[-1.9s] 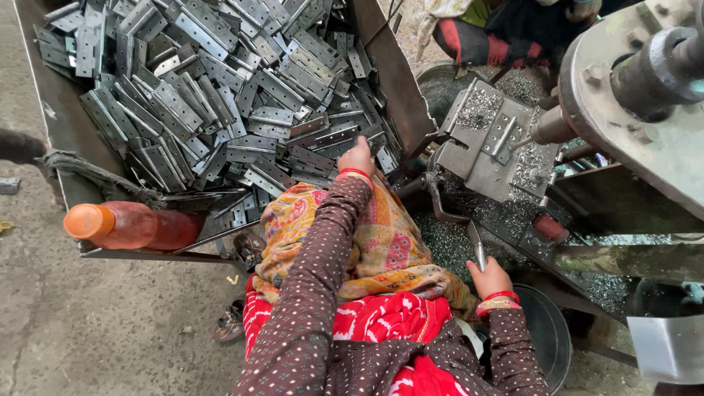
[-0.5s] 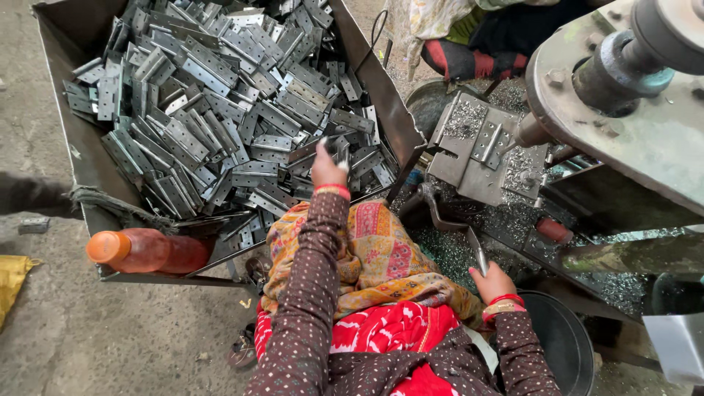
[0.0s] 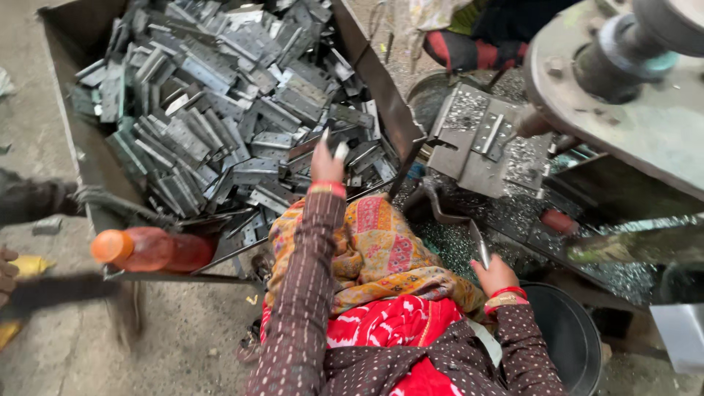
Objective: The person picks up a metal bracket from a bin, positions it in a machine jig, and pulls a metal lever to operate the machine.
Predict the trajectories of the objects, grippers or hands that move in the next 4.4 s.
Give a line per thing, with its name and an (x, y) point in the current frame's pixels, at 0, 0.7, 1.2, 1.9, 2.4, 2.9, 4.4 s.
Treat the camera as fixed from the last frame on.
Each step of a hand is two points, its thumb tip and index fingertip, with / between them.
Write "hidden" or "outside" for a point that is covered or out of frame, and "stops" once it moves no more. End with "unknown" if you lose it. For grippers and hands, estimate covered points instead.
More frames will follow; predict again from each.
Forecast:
bent metal lever: (477, 235) (473, 236) (468, 244) (470, 248) (476, 239) stops
steel hinge bracket: (334, 145) (495, 132) (496, 132) (495, 122) (495, 131) stops
steel hinge bracket: hidden hidden hidden hidden hidden (311, 153) (493, 187)
left hand: (344, 145)/(326, 133) (500, 170)/(482, 161) (485, 167)/(481, 162) (483, 165)/(482, 164) (315, 153)/(312, 129) (321, 163)/(315, 151) (470, 202)/(480, 187)
right hand: (472, 262)/(487, 264) (471, 264)/(484, 269) (464, 262)/(473, 265) (467, 264)/(477, 267) (475, 267)/(489, 267) stops

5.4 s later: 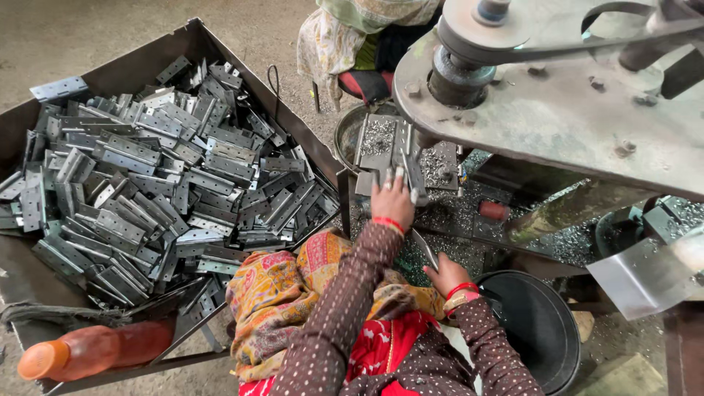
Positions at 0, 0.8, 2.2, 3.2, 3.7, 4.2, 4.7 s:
steel hinge bracket: (409, 175) (410, 164) (405, 168) (405, 155) (408, 148) (410, 143) (408, 139)
left hand: (413, 191)/(403, 187) (415, 187)/(402, 185) (403, 190)/(398, 187) (400, 186)/(397, 183) (400, 171)/(398, 171) (404, 168)/(403, 170) (403, 166)/(401, 170)

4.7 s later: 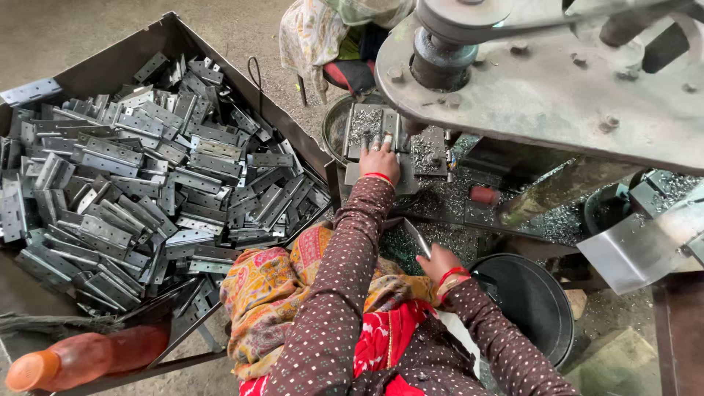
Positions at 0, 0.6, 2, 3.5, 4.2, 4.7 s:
steel hinge bracket: (396, 132) (395, 138) (391, 163) (393, 140) (393, 136) (393, 132)
left hand: (392, 159)/(390, 163) (393, 166)/(392, 168) (394, 181)/(388, 173) (388, 165)/(388, 162) (391, 169)/(391, 167) (352, 195)/(347, 178)

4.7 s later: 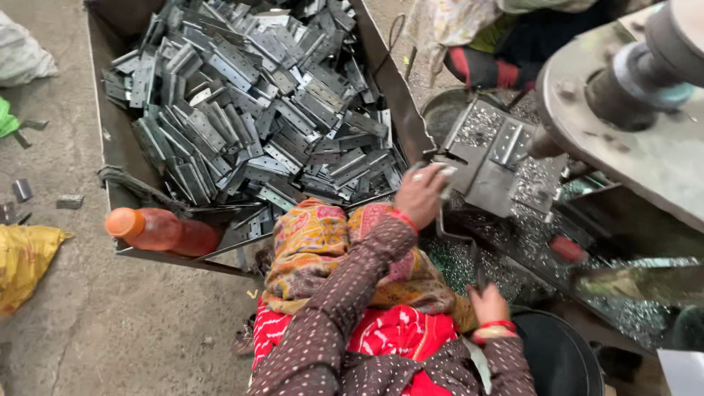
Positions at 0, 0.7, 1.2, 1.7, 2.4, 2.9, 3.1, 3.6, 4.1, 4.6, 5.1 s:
steel hinge bracket: hidden (354, 174) (457, 175) (489, 178) (493, 172) (497, 159) (497, 162) (500, 155) (504, 145) (488, 202) (477, 170)
left hand: (446, 188)/(449, 170) (350, 180)/(351, 172) (468, 203)/(475, 183) (491, 201)/(487, 194) (488, 195)/(486, 191) (490, 189)/(489, 186) (490, 186)/(486, 186) (495, 184)/(490, 183) (495, 174)/(490, 174) (482, 220)/(486, 206) (489, 202)/(492, 195)

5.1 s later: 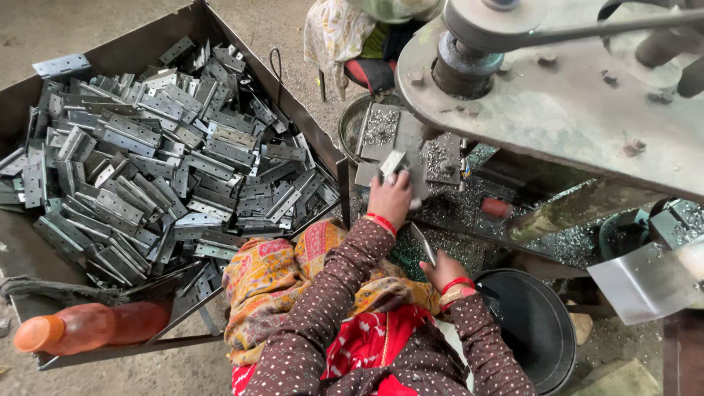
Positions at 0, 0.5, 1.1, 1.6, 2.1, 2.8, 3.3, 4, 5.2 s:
bent metal lever: (420, 238) (420, 241) (419, 249) (419, 254) (416, 252) (421, 255) (424, 241) stops
steel hinge bracket: (394, 165) (412, 175) (409, 166) (411, 160) (409, 144) (410, 134) (417, 137) stops
steel hinge bracket: hidden hidden hidden hidden hidden hidden hidden (284, 203) (398, 179)
left hand: (405, 192)/(406, 184) (413, 191)/(406, 189) (402, 190)/(401, 182) (407, 184)/(404, 183) (403, 173)/(401, 175) (405, 177)/(403, 173) (291, 213)/(279, 196) (291, 210)/(288, 200) (389, 203)/(384, 187)
right hand: (422, 265)/(438, 263) (422, 267)/(437, 266) (417, 270)/(432, 266) (415, 275)/(427, 273) (416, 273)/(428, 271) (415, 272)/(428, 273) (427, 271)/(441, 269) stops

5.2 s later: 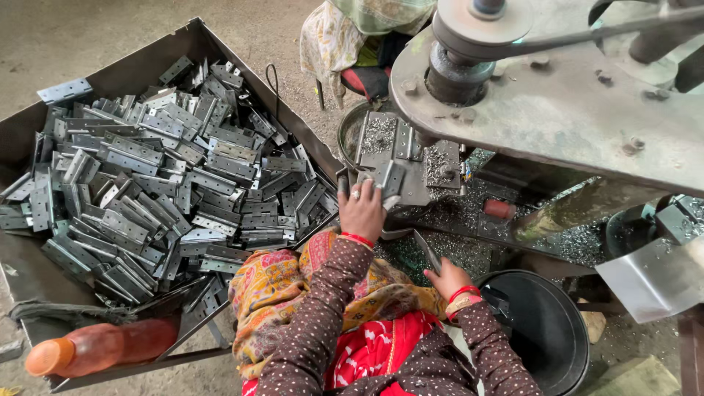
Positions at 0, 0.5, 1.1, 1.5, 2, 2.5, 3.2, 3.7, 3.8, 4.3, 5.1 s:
steel hinge bracket: (388, 181) (407, 172) (407, 164) (407, 154) (407, 145) (407, 147) (407, 170) (406, 177) (396, 175) (408, 176) (407, 161)
left hand: (380, 206)/(375, 190) (416, 188)/(403, 182) (403, 187)/(400, 179) (404, 178)/(401, 174) (403, 170)/(402, 169) (402, 178)/(401, 179) (404, 198)/(405, 189) (418, 195)/(417, 188) (410, 196)/(409, 192) (406, 196)/(403, 188) (403, 179)/(402, 180)

